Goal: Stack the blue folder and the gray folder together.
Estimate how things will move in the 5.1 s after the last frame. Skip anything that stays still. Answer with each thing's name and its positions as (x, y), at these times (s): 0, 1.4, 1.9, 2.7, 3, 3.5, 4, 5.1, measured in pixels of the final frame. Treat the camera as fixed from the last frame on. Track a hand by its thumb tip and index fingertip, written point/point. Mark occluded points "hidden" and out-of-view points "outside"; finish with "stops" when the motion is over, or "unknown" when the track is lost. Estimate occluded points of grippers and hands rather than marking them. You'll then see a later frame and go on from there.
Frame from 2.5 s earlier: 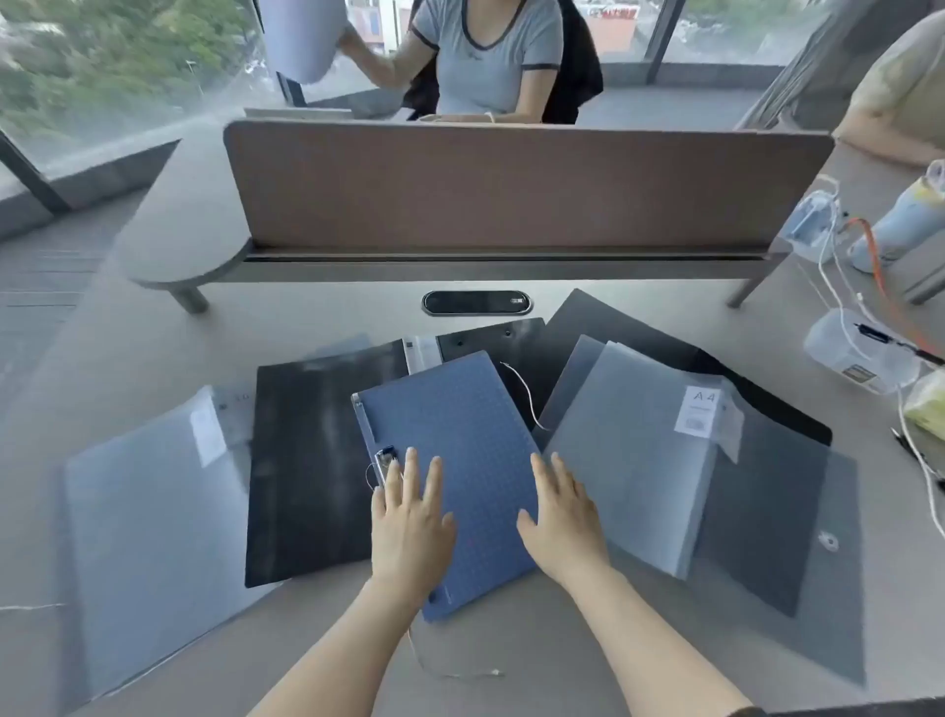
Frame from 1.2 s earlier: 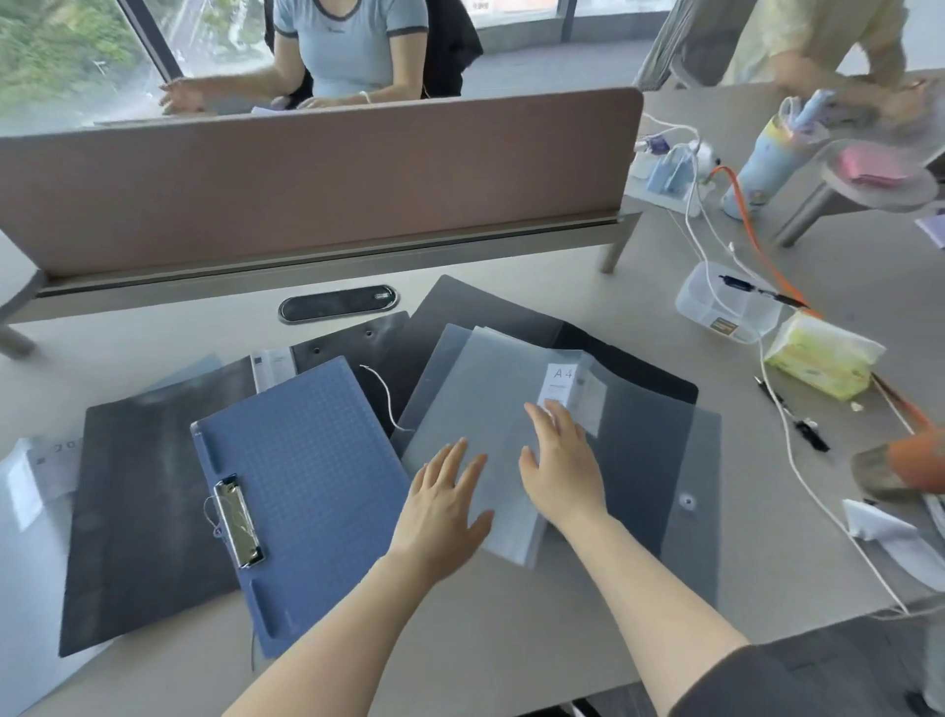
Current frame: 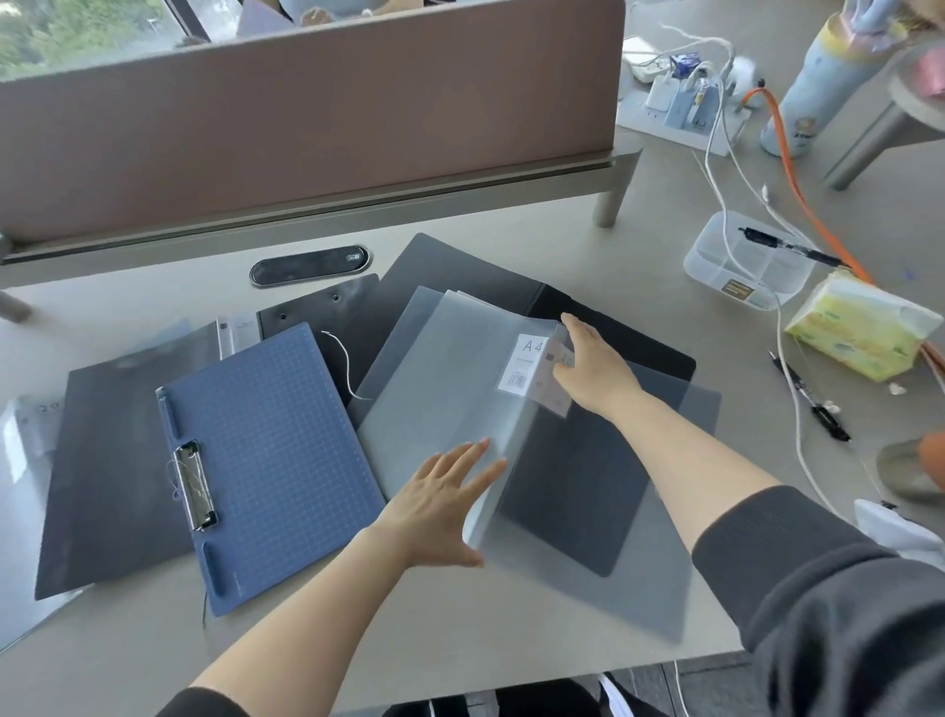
translucent gray folder: (509, 436) (462, 416) (383, 387) (289, 417) (292, 442) (281, 480) (284, 484) (303, 481)
left hand: (487, 555)/(506, 451) (503, 398)/(479, 339) (369, 332)/(361, 346) (187, 362)/(199, 345) (201, 391)/(204, 377) (213, 436)/(210, 429) (225, 448)/(199, 405) (320, 490)/(316, 426)
right hand: (563, 362)/(567, 313) (530, 262)/(513, 281) (443, 226)/(443, 189) (391, 362)/(367, 361) (379, 401)/(369, 413) (400, 467)/(408, 482) (389, 449)/(393, 457) (374, 472)/(369, 489)

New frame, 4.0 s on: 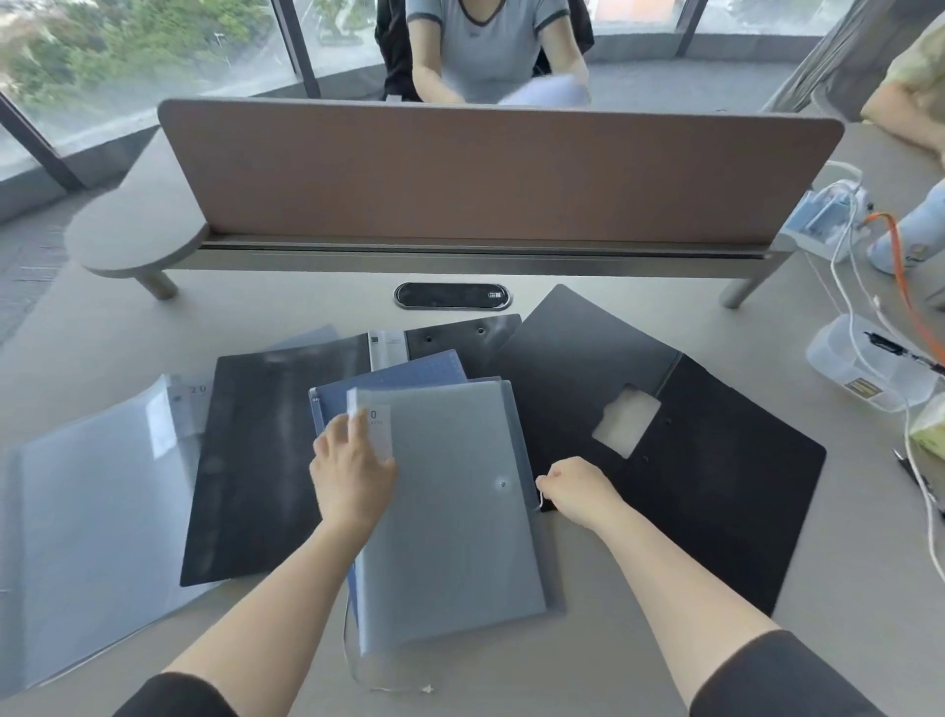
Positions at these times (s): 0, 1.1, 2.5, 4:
blue clipboard folder: (406, 377) (406, 377) (406, 377) (434, 592)
translucent gray folder: (443, 506) (448, 505) (449, 496) (407, 473)
left hand: (386, 460)/(364, 413) (467, 517)/(464, 452) (377, 484)/(356, 457) (335, 465)/(330, 455)
right hand: (550, 488)/(557, 496) (523, 508)/(522, 525) (538, 475)/(537, 490) (492, 445)/(480, 447)

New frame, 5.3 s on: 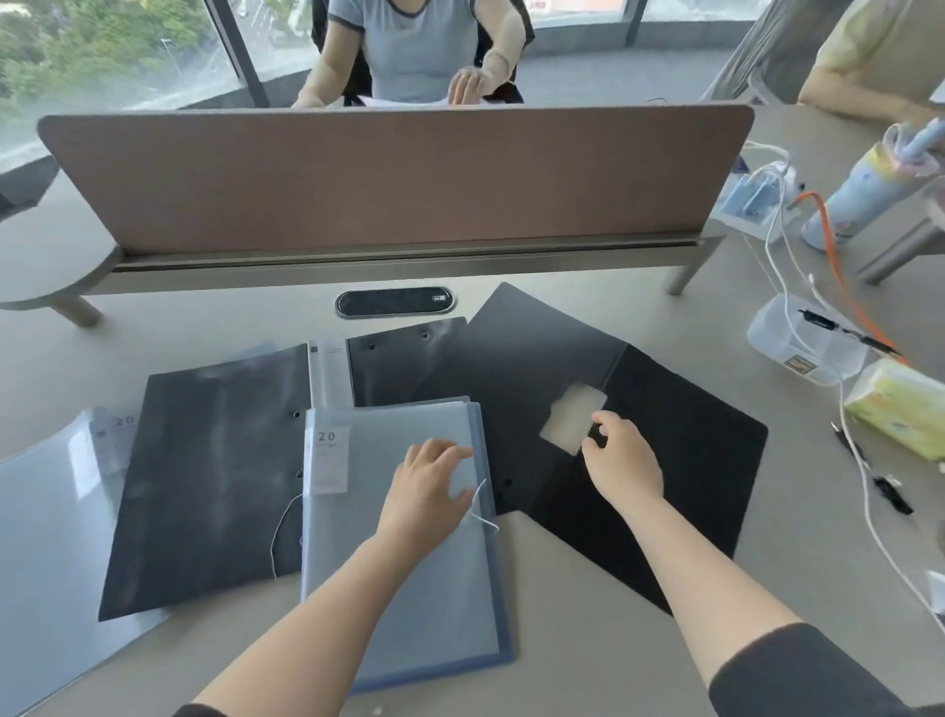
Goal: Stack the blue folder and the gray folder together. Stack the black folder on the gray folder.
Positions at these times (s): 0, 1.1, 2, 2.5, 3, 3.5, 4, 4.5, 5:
black folder with cutout: (605, 429) (609, 433) (658, 457) (715, 447) (682, 403) (568, 387) (447, 470) (405, 526) (401, 534)
left hand: (469, 486)/(467, 449) (549, 519)/(563, 443) (609, 492)/(585, 412) (687, 462)/(673, 388) (615, 414)/(610, 423) (507, 400)/(521, 374) (380, 474)/(383, 452) (324, 514)/(333, 511) (323, 517)/(316, 525)
right hand: (593, 437)/(594, 414) (632, 375)/(642, 344) (743, 355)/(735, 369) (833, 306)/(840, 321) (774, 225)/(800, 234) (670, 345)/(699, 313) (541, 438)/(547, 454) (496, 494)/(502, 495) (476, 505)/(497, 480)

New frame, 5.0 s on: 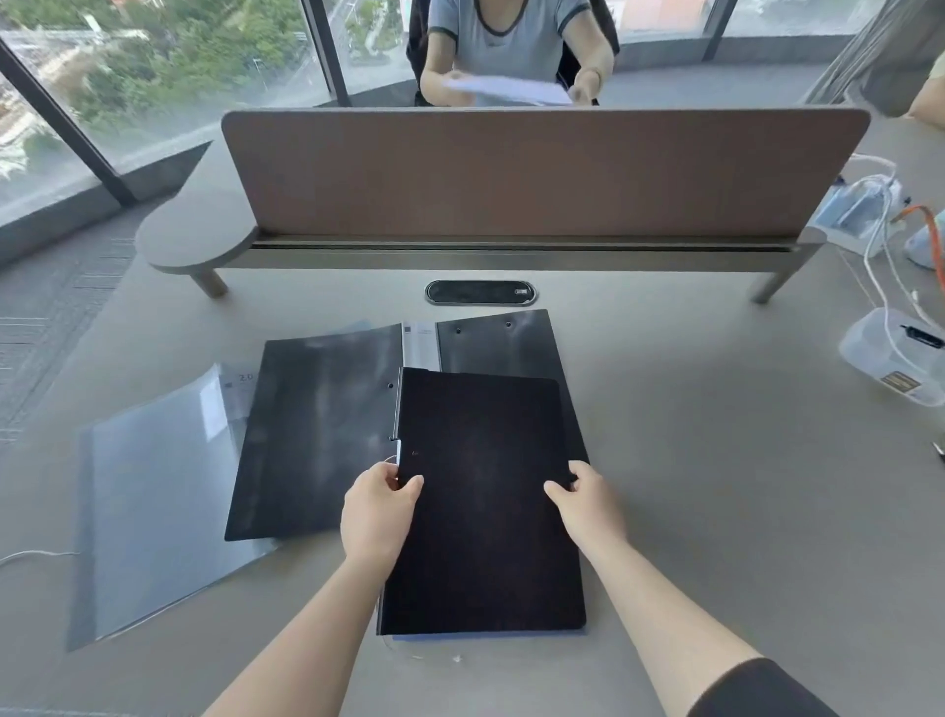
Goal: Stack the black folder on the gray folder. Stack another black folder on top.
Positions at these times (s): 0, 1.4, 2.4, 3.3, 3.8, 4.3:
black folder with cutout: (481, 500) (499, 505) (640, 488) (694, 494) (696, 498) (709, 472)
left hand: (414, 475)/(406, 482) (425, 481)/(422, 488) (571, 457)/(561, 470) (638, 464)/(617, 477) (641, 466)/(604, 454) (524, 472)/(521, 458)
right hand: (551, 482)/(569, 463) (578, 492)/(578, 482) (731, 485)/(718, 485) (789, 495)/(770, 489) (786, 502)/(775, 499) (675, 420)/(668, 392)

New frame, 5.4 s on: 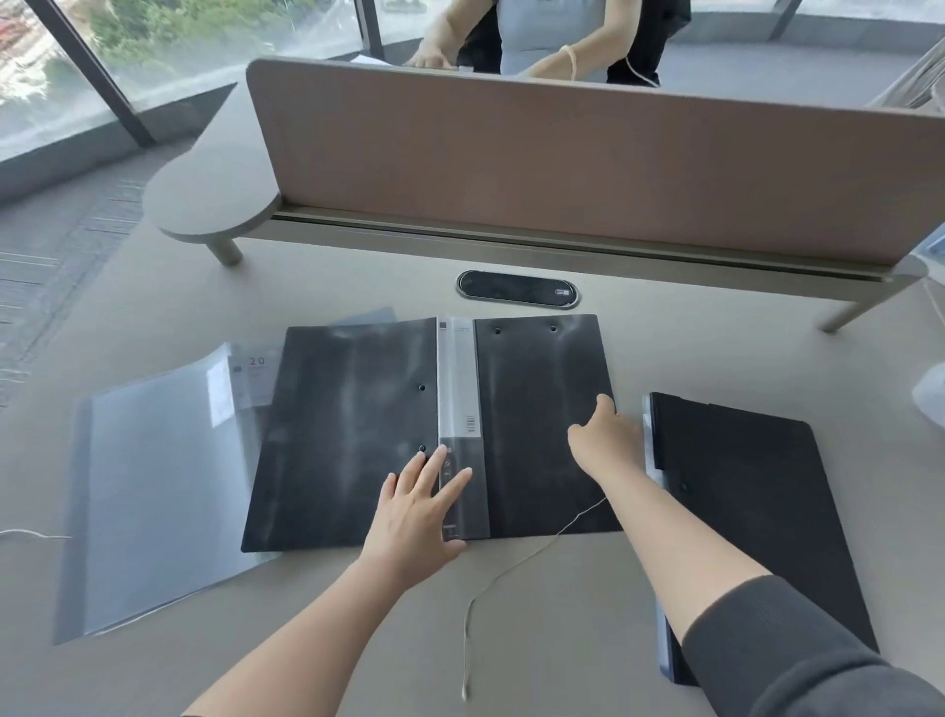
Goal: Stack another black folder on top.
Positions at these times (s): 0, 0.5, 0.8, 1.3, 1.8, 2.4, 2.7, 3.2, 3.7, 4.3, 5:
black folder with clear spine: (450, 429) (442, 423) (433, 417) (430, 398) (436, 386) (477, 340) (477, 373) (496, 433) (490, 482) (511, 470) (708, 505)
left hand: (465, 543)/(467, 468) (421, 552)/(458, 492) (404, 534)/(446, 488) (382, 475)/(409, 437) (388, 437)/(372, 381) (386, 353)/(399, 325) (401, 394)/(408, 371) (430, 441)/(433, 425) (431, 480)/(422, 472) (429, 465)/(433, 475) (642, 482)/(645, 486)
right hand: (587, 429)/(604, 397) (597, 426)/(608, 409) (589, 436)/(596, 424) (596, 445)/(583, 430) (600, 429)/(594, 407) (588, 381)/(579, 357) (593, 383)/(580, 375) (594, 436)/(599, 415) (572, 500)/(568, 481) (609, 489)/(597, 473) (834, 536)/(820, 508)

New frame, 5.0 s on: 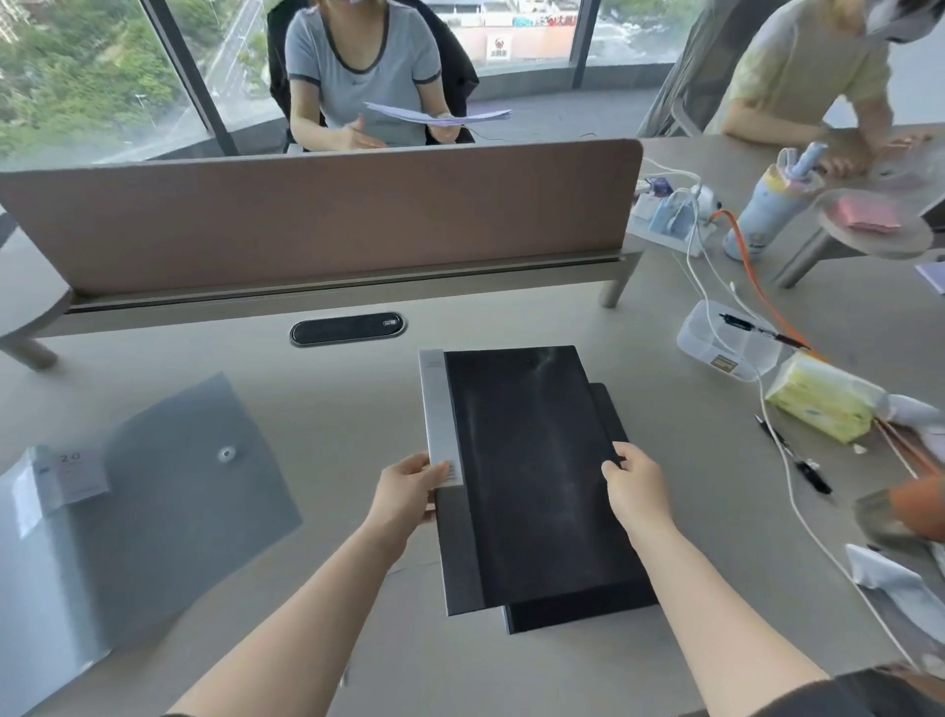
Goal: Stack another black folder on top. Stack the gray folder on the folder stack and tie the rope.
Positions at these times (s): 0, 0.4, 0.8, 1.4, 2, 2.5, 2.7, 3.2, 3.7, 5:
black folder with cutout: (583, 606) (583, 606) (583, 565) (582, 510) (465, 504) (451, 503) hidden hidden hidden hidden
black folder with clear spine: (529, 473) (567, 491) (571, 498) (570, 500) (461, 497) (446, 496) (443, 483) stops
translucent gray folder: (81, 540) (81, 540) (81, 540) (81, 540) (81, 540) (81, 540) (81, 540) (81, 540) (81, 540) (81, 561)
left hand: (449, 467)/(456, 470) (491, 487)/(498, 486) (501, 495)/(506, 492) (495, 491)/(504, 481) (382, 495)/(388, 495) (359, 497)/(364, 495) (328, 511)/(327, 506) (162, 587)/(167, 561) (81, 593)/(19, 579) (78, 594)/(27, 578)
right hand: (612, 467)/(605, 448) (647, 495)/(627, 483) (647, 497)/(636, 499) (644, 497)/(643, 484) (542, 499)/(528, 492) (525, 487)/(527, 475) (498, 458)/(492, 443) (312, 487)/(301, 463) (257, 506)/(279, 467) (240, 477)/(226, 470)

